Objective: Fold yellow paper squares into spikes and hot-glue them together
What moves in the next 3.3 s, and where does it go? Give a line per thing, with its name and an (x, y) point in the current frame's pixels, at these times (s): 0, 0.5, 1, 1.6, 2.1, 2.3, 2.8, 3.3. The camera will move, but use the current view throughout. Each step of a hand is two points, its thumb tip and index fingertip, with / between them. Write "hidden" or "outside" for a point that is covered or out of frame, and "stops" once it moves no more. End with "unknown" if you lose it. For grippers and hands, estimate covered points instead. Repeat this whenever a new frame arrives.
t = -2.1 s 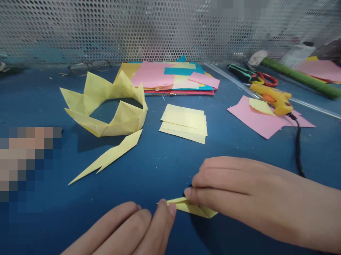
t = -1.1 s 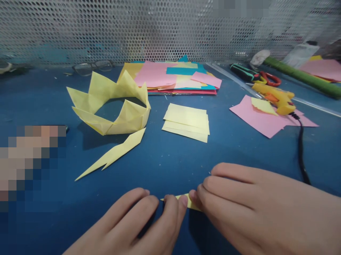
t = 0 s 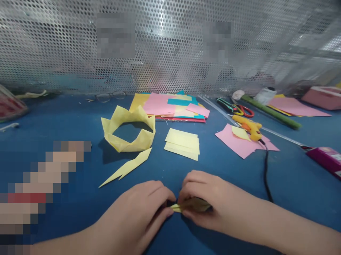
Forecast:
folded yellow paper spike: (188, 206) (172, 181) (170, 177) (178, 181) (179, 186) (178, 184) (160, 178) (167, 179)
left hand: (169, 202)/(174, 208) (164, 191)/(150, 210) (158, 181)/(148, 204) (162, 184)/(155, 205) (165, 190)/(154, 208) (163, 188)/(157, 206) (163, 184)/(154, 203) (161, 184)/(160, 204)
right hand: (186, 213)/(183, 211) (163, 201)/(157, 181) (169, 159)/(180, 178) (159, 188)/(175, 203) (163, 201)/(173, 209) (159, 200)/(170, 207) (158, 187)/(167, 190) (159, 183)/(166, 194)

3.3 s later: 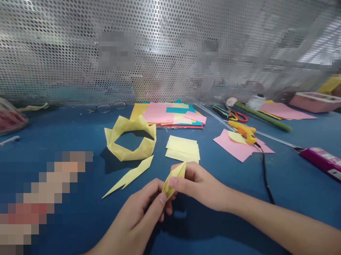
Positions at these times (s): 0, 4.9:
left hand: (167, 188)/(166, 210) (164, 181)/(165, 177)

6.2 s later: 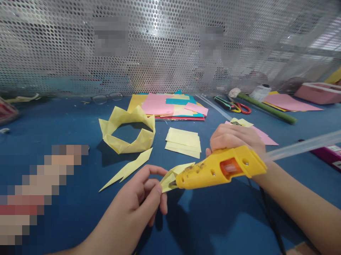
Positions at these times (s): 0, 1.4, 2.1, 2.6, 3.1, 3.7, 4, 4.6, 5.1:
yellow hot glue gun: (221, 168) (226, 172) (226, 180) (231, 179) (232, 180) (225, 181) (228, 180) (226, 182) (225, 183)
left hand: (170, 182)/(165, 177) (169, 182)/(166, 178) (168, 182)/(167, 179) (169, 185)/(166, 179) (171, 185)/(167, 178) (165, 180)/(167, 181) (165, 179)/(167, 180) (165, 183)/(168, 182) (164, 185)/(167, 185)
right hand: (206, 152)/(216, 157) (209, 148)/(216, 156) (209, 152)/(216, 159) (209, 150)/(219, 158) (211, 150)/(220, 158) (208, 152)/(215, 159) (210, 151)/(217, 159) (206, 153)/(213, 161) (203, 154)/(211, 162)

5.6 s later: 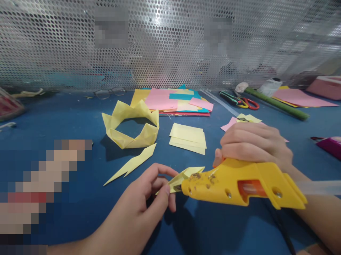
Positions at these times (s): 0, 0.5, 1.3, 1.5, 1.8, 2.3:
yellow hot glue gun: (241, 183) (245, 183) (250, 184) (254, 187) (247, 187) (247, 187)
left hand: (172, 180)/(174, 179) (179, 184)/(175, 173) (172, 181)/(173, 179) stops
right hand: (214, 149)/(224, 159) (216, 149)/(226, 159) (221, 147)/(228, 158) (220, 149)/(229, 159) (218, 148)/(225, 158) (217, 150)/(227, 161)

